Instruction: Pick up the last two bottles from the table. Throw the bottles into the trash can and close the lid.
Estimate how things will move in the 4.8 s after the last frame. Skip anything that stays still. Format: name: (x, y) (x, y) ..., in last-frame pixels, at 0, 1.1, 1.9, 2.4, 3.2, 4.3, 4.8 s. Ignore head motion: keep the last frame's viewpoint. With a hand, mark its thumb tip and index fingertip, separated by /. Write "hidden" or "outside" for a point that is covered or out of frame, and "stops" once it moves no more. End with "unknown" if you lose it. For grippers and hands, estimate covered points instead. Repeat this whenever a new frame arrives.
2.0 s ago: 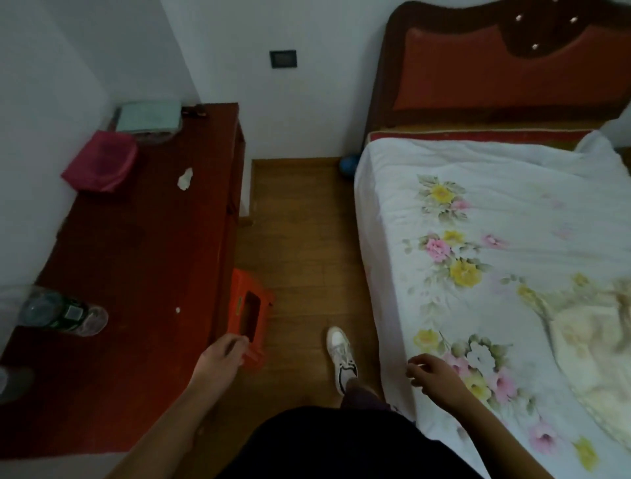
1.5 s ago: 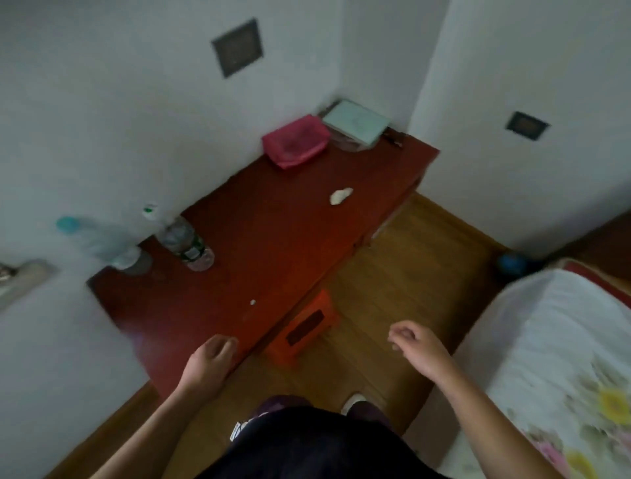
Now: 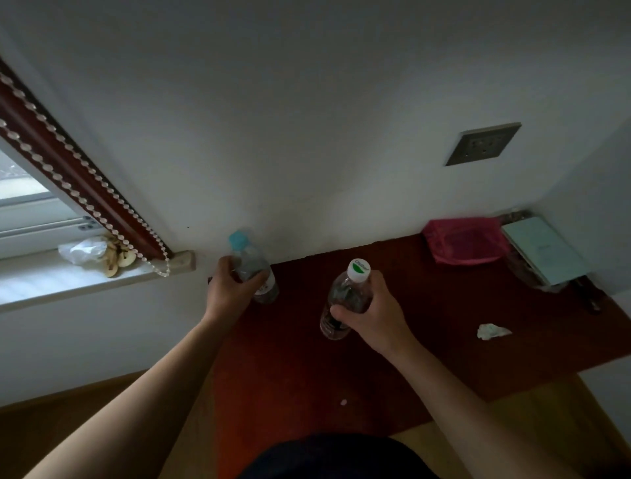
clear bottle with blue cap: (253, 269) outside outside outside hidden hidden hidden
green-label bottle with white cap: (346, 300) outside outside outside outside hidden hidden
left hand: (267, 274)/(245, 262) outside outside unknown
right hand: (332, 308)/(351, 279) outside outside outside outside unknown

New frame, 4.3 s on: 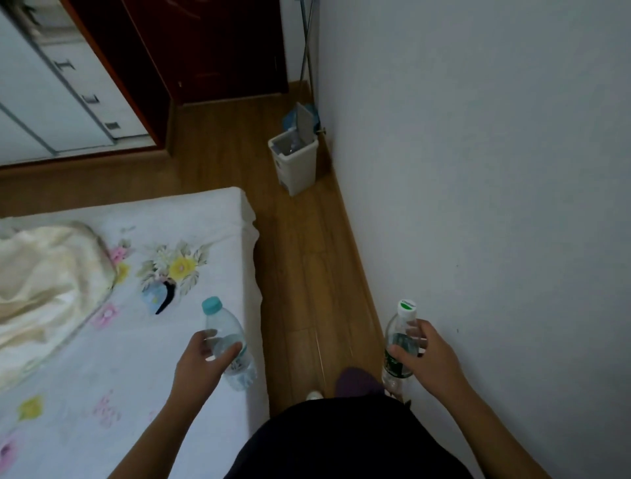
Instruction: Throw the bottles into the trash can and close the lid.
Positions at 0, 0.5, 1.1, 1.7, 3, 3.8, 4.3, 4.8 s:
clear bottle with blue cap: (229, 343) (229, 189) (201, 117) (217, 46) (266, 80) (280, 115) (276, 106) (276, 106)
green-label bottle with white cap: (400, 348) (355, 204) (295, 104) (292, 74) (286, 110) (293, 134) (290, 123) (288, 125)
left hand: (242, 344)/(219, 336) (241, 217)/(219, 224) (212, 154)/(196, 161) (226, 84)/(219, 87) (272, 106)/(272, 103) (284, 134)/(281, 136) (264, 126)/(261, 130) (254, 131)/(252, 135)
right hand: (387, 349)/(404, 326) (347, 214)/(358, 204) (291, 115)/(300, 111) (288, 86)/(299, 84) (284, 117)/(293, 119) (289, 142)/(298, 142) (292, 132)/(298, 132) (291, 128)/(293, 131)

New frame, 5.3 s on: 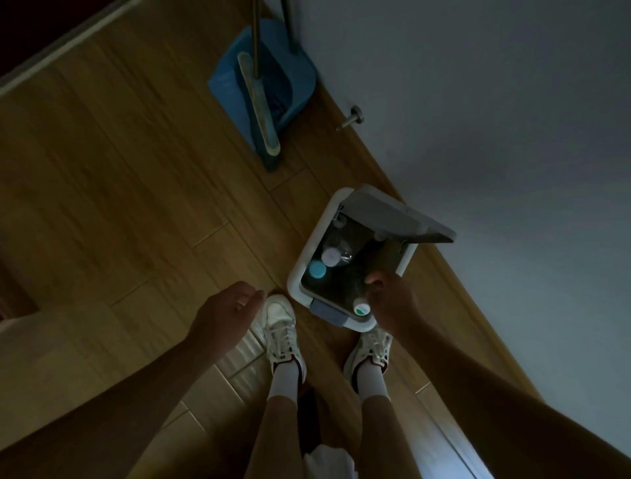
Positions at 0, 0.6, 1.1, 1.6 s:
green-label bottle with white cap: (358, 294) (344, 288) stops
gray trash can lid: (396, 215) (396, 215) (396, 215) (380, 215)
left hand: (260, 291)/(259, 298) (267, 285)/(265, 293) (261, 295)/(258, 303) (241, 296)/(240, 308)
right hand: (370, 287)/(364, 279) (343, 303)/(353, 288) (337, 281)/(340, 270) (396, 245)/(397, 213)

